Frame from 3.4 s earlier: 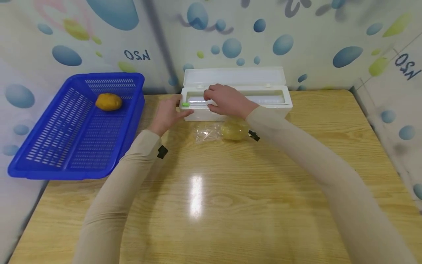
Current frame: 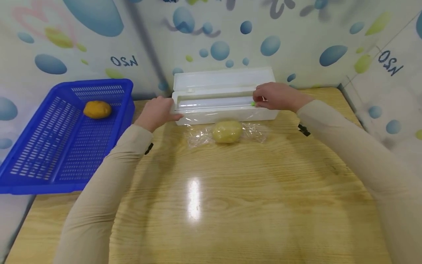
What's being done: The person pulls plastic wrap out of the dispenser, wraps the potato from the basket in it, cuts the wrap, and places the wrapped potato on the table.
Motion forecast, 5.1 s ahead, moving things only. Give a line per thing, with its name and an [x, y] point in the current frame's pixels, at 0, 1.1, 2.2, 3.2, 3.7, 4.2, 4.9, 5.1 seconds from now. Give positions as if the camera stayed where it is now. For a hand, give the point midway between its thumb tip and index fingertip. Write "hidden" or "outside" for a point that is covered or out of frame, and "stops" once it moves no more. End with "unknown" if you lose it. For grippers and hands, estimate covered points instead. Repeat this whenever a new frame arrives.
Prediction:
green slide cutter: [254, 104] [271, 103] hidden [279, 102] stops
left hand: [173, 115] [173, 114] [173, 113] [179, 117] [186, 125] [188, 131] stops
right hand: [254, 106] [271, 105] [260, 108] [259, 121] [254, 127] [251, 129] [246, 130] [243, 130]

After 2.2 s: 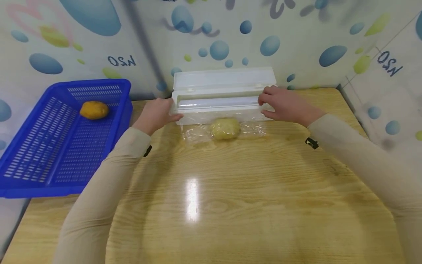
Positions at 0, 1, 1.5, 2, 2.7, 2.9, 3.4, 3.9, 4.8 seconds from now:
pale yellow potato: [226, 129] [226, 129] [225, 129] [224, 130] [222, 131] [223, 131] [222, 130] [223, 131] [225, 139]
clear plastic wrap sheet: [224, 128] [223, 127] [223, 127] [223, 128] [226, 128] [225, 128] [223, 128] [225, 131] [235, 144]
left hand: [172, 114] [178, 118] [185, 125] [187, 131] [190, 136] [189, 134] [212, 133] stops
right hand: [260, 109] [259, 121] [254, 128] [251, 130] [245, 131] [242, 131] [220, 131] [219, 129] [228, 132]

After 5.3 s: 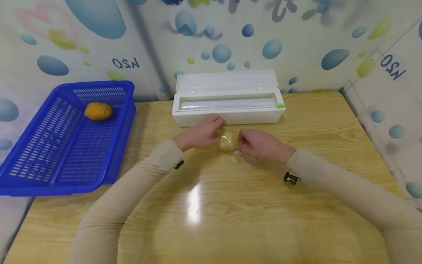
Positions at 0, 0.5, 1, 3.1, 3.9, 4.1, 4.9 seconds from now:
left hand: [219, 133] [220, 138] [221, 138] [228, 145] stops

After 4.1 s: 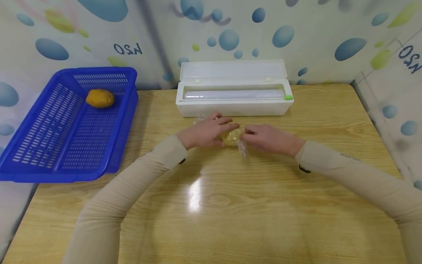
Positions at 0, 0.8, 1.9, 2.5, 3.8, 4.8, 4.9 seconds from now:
clear plastic wrap sheet: [234, 139] [235, 134] [232, 135] [229, 137] stops
left hand: [229, 136] [229, 136] [225, 137] [218, 140] stops
right hand: [242, 141] [242, 136] [241, 135] [235, 133] [229, 139] [228, 134] [228, 134]

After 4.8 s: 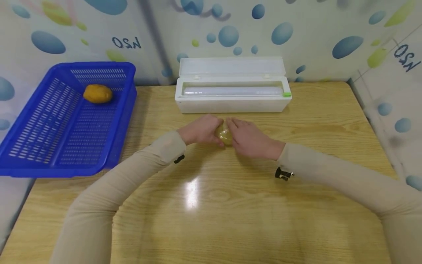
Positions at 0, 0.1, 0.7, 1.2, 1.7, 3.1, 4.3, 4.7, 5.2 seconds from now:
pale yellow potato: [225, 133] [224, 134] [229, 133] [226, 133] [225, 133] [226, 145] [228, 144] [227, 142] [230, 133]
clear plastic wrap sheet: [225, 133] [224, 133] [229, 132] [226, 133] [225, 133] [229, 142] [231, 148] [233, 148] [236, 139]
left hand: [218, 139] [218, 139] [219, 137] [221, 135] [221, 134] [221, 143] [219, 134] [219, 131] [223, 122]
right hand: [227, 130] [227, 130] [232, 125] [222, 122] [221, 123] [239, 136] [235, 157] [234, 153] [237, 141]

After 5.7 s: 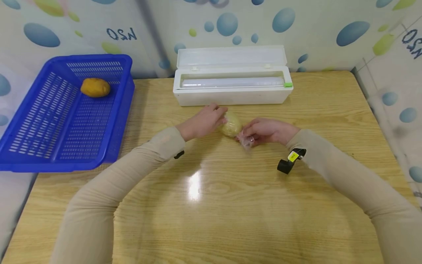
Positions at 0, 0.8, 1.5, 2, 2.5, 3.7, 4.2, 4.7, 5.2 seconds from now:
right hand: [235, 137] [247, 133] [238, 137] [240, 133] [238, 135] [242, 133] [237, 139] [241, 135] [247, 136]

